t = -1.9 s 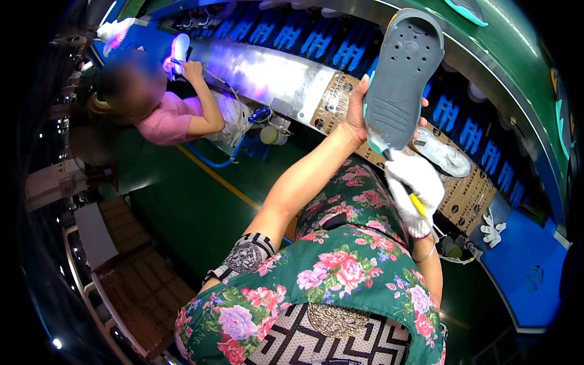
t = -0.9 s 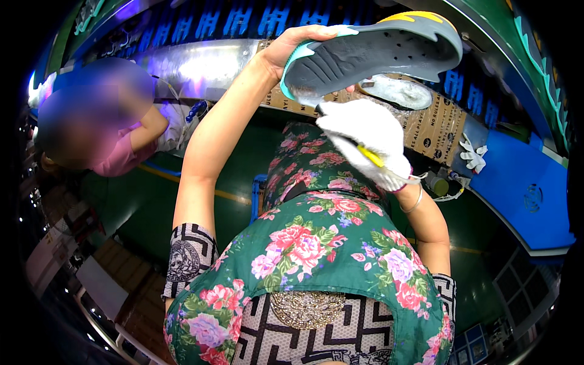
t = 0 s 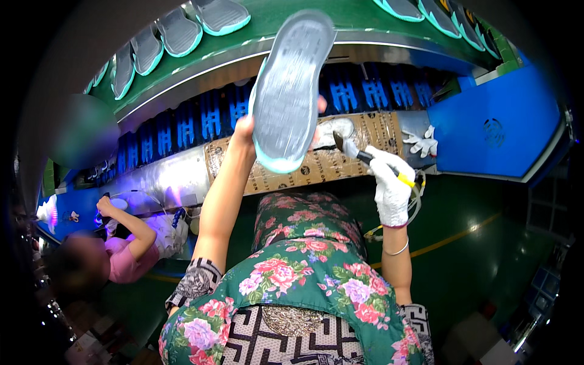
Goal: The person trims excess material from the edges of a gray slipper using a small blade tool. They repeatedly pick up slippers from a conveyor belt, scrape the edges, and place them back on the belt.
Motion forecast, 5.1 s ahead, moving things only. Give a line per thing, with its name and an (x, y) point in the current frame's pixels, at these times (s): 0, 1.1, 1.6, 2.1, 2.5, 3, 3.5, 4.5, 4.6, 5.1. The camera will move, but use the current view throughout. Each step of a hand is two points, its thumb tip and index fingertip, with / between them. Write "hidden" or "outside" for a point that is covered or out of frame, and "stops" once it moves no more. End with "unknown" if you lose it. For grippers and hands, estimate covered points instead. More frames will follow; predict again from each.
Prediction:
gray slipper sole with teal trim: (290, 91) (327, 23) stops
gray slipper sole with teal trim: (221, 14) (218, 176) (256, 200) (254, 176) (248, 175) (232, 172) (208, 164) (203, 153) (205, 155) (239, 151)
brush-like tool with yellow and black handle: (372, 162) (339, 138) (271, 167) (262, 167) (259, 176) (267, 191) (261, 206) (266, 203) (270, 195) (272, 212)
left hand: (238, 120)/(314, 85) (160, 154)/(158, 142) (235, 192)/(283, 180) (230, 177)/(266, 150) (220, 178)/(256, 150) (203, 183)/(238, 153) (186, 182)/(236, 152) (171, 171)/(224, 140) (171, 168)/(225, 137) (207, 144)/(258, 135)
right hand: (374, 165)/(374, 153) (346, 141)/(341, 132) (268, 175)/(261, 166) (257, 166)/(242, 162) (256, 180)/(241, 172) (261, 200)/(246, 193) (256, 209)/(242, 206) (260, 212)/(250, 206) (261, 201)/(253, 195) (270, 213)/(253, 212)

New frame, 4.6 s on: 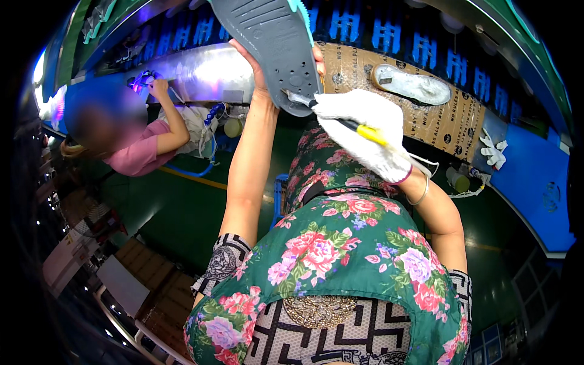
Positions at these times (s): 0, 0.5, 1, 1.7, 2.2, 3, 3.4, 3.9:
gray slipper sole with teal trim: (272, 46) (320, 54) (340, 75) (319, 68) (311, 75) (317, 52) (302, 36) (304, 30)
brush-like tool with yellow and black handle: (342, 120) (336, 142) (341, 127) (377, 78) (369, 99) (351, 89) (341, 98) (355, 102)
left hand: (221, 50)/(306, 33) (281, 32)/(348, 48) (339, 48)/(346, 64) (322, 59)/(346, 52) (280, 74)/(321, 59) (285, 75)/(346, 50) (267, 66)/(332, 31) (267, 59)/(336, 29)
right hand: (327, 122)/(322, 111) (331, 141)/(314, 132) (337, 134)/(324, 124) (368, 80)/(365, 67) (357, 99)/(353, 87) (337, 92)/(332, 71) (332, 101)/(329, 81) (343, 103)/(338, 84)

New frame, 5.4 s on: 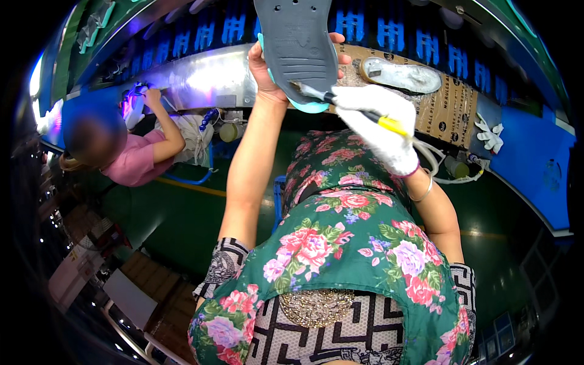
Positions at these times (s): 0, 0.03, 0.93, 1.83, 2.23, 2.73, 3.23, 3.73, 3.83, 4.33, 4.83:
gray slipper sole with teal trim: (297, 38) (299, 40) (341, 50) hidden hidden hidden hidden hidden hidden hidden hidden
gray slipper sole with teal trim: hidden hidden hidden hidden hidden (299, 103) (318, 103) (315, 85) (310, 85) (297, 69) (255, 64)
brush-like tool with yellow and black handle: (356, 109) (353, 115) (374, 101) (434, 125) (417, 123) (422, 88) (357, 83) (333, 95) (350, 75) (319, 113) (323, 108)
left hand: (241, 44)/(320, 21) (242, 41)/(321, 21) (299, 40)/(348, 37) unknown
right hand: (342, 114)/(338, 103) (340, 119)/(335, 109) (368, 106)/(364, 96) (431, 125)/(433, 116) (415, 121)/(415, 113) (415, 90)/(414, 71) (342, 93)/(338, 73) (324, 92)/(314, 77) (332, 83)/(326, 65) (318, 115)/(301, 100) (311, 123)/(293, 110)

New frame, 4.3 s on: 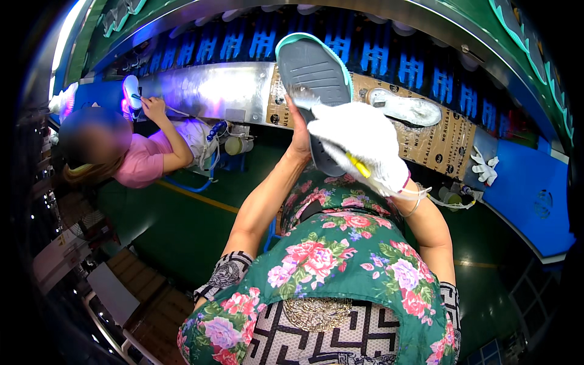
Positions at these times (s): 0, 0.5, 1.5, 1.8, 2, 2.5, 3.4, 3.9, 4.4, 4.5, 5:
gray slipper sole with teal trim: (317, 99) (281, 88) (285, 71) (305, 80) (314, 87) (337, 105) (331, 116) (324, 99) (322, 93) (321, 86) (310, 62)
brush-like tool with yellow and black handle: (333, 141) (338, 138) (322, 159) (323, 161) (330, 163) (328, 153) (364, 124) (362, 122) (357, 107) (342, 121) (351, 116)
left hand: (282, 99)/(331, 88) (249, 98)/(322, 90) (237, 73)/(310, 67) (261, 65)/(324, 64) (277, 69)/(333, 75) (334, 80)/(344, 92) (305, 106)/(334, 106) (285, 105)/(339, 86) (291, 101)/(340, 82) (288, 101)/(339, 79) (272, 87)/(337, 59)
right hand: (331, 143)/(319, 129) (325, 150)/(311, 137) (318, 160)/(307, 149) (319, 165)/(306, 157) (321, 170)/(311, 160) (325, 156)/(317, 147) (355, 126)/(350, 116) (349, 124)/(347, 109) (342, 114)/(341, 96) (335, 121)/(330, 104) (335, 118)/(333, 103)

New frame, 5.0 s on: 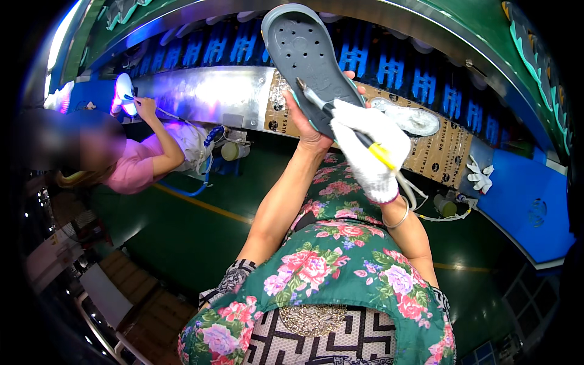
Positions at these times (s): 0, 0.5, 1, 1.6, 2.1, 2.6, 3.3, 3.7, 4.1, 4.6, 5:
gray slipper sole with teal trim: (312, 71) (315, 71) (310, 67) (321, 81) (346, 95) (370, 112) (367, 112) (397, 110) (506, 23) stops
gray slipper sole with teal trim: outside outside outside outside outside outside outside outside outside outside (310, 151)
brush-like tool with yellow and black handle: (351, 128) (343, 151) (351, 151) (373, 154) (353, 177) (362, 177) (393, 145) (447, 164) (425, 172) (405, 154) (409, 132)
left hand: (272, 94)/(338, 67) (272, 89)/(345, 71) (264, 91)/(335, 60) (268, 88)/(336, 64) (288, 70)/(358, 77) (332, 83)/(375, 96) (325, 91)/(366, 99) (327, 102)/(394, 110) (457, 7)/(490, 45) outside (274, 91)/(286, 77)
right hand: (335, 130)/(334, 114) (336, 145)/(334, 132) (341, 151)/(340, 136) (356, 158)/(356, 146) (342, 178)/(338, 166) (343, 176)/(336, 166) (384, 142)/(383, 131) (439, 165)/(443, 152) (421, 169)/(424, 161) (402, 151)/(403, 142) (411, 135)/(408, 118)

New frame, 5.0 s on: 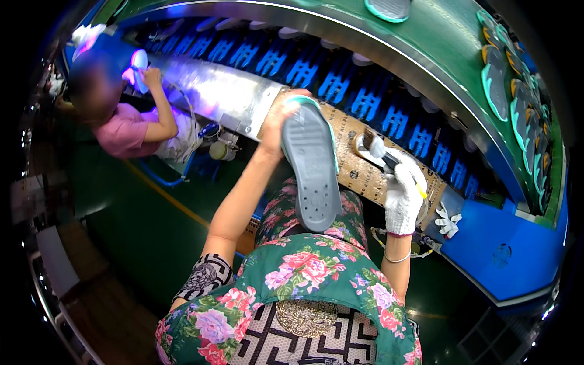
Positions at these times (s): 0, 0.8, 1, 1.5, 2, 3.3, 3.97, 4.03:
gray slipper sole with teal trim: (311, 164) (326, 149) (341, 150) (321, 135) (308, 122) (304, 101) (339, 126) (337, 132)
brush-like tool with yellow and black handle: (397, 168) (360, 145) (352, 157) (336, 165) (337, 163) (321, 182) (320, 192) (316, 193)
left hand: (292, 104)/(305, 95) (290, 131)/(343, 130) (309, 135)/(346, 135) (290, 123)/(331, 122) (276, 111)/(311, 105) (256, 84)/(324, 103) (329, 107)/(344, 121) (332, 111)/(342, 124)
right hand: (399, 170)/(398, 156) (349, 146)/(352, 132) (343, 151)/(339, 138) (330, 162)/(326, 149) (324, 169)/(320, 155) (317, 182)/(312, 172) (317, 192)/(305, 182) (314, 194)/(303, 184)

